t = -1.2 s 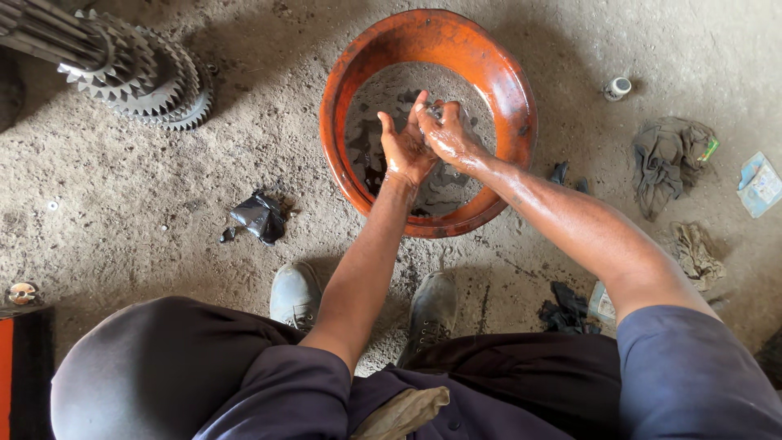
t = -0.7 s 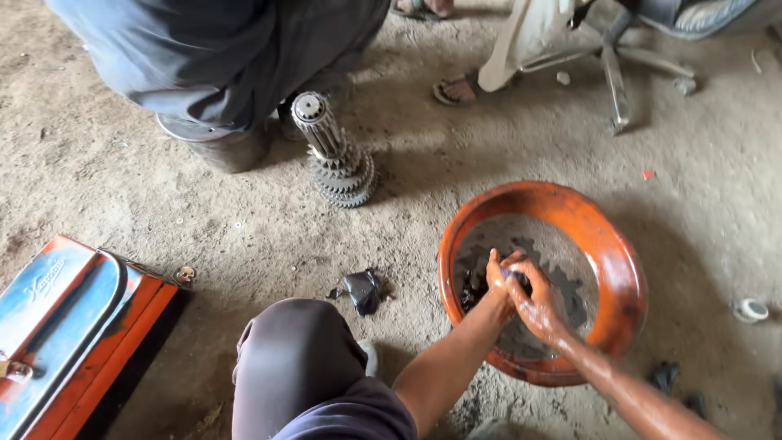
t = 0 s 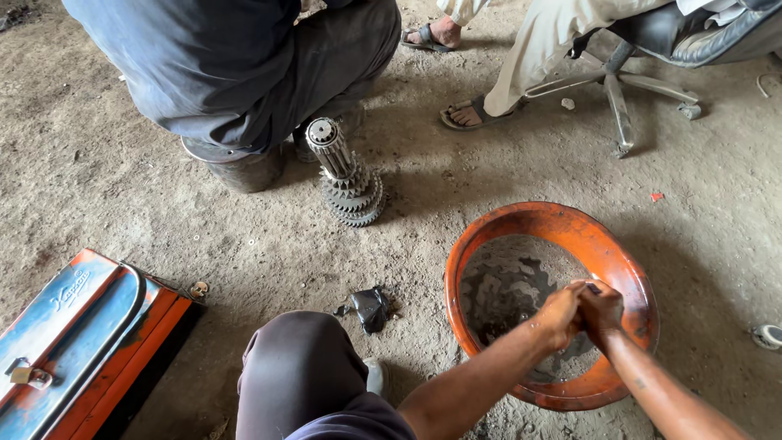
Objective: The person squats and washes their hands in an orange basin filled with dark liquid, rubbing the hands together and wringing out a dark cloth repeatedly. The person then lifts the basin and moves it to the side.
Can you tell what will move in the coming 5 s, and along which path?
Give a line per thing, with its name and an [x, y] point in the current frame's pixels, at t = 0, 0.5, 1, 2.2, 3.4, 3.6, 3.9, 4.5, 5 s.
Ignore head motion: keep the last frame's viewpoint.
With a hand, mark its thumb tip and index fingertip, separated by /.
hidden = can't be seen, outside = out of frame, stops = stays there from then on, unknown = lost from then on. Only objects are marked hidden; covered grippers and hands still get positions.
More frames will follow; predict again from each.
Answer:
small dark wet cloth: [591, 290] [557, 312] hidden hidden [595, 325] [605, 309] [600, 308] [605, 314] [662, 357]
left hand: [580, 284]/[590, 285] [625, 376]/[659, 352] [570, 345]/[589, 320] [570, 332]/[577, 319] [583, 321]/[590, 282] [548, 298]/[552, 279] [534, 299]/[538, 289] [537, 303]/[538, 293] [511, 277]/[512, 265]
right hand: [576, 284]/[574, 284] [563, 288]/[554, 292] [550, 310]/[546, 309] [552, 328]/[534, 303] [597, 297]/[588, 313] [591, 291]/[591, 317] [587, 292]/[592, 322] [596, 298]/[595, 324] [640, 341]/[645, 357]

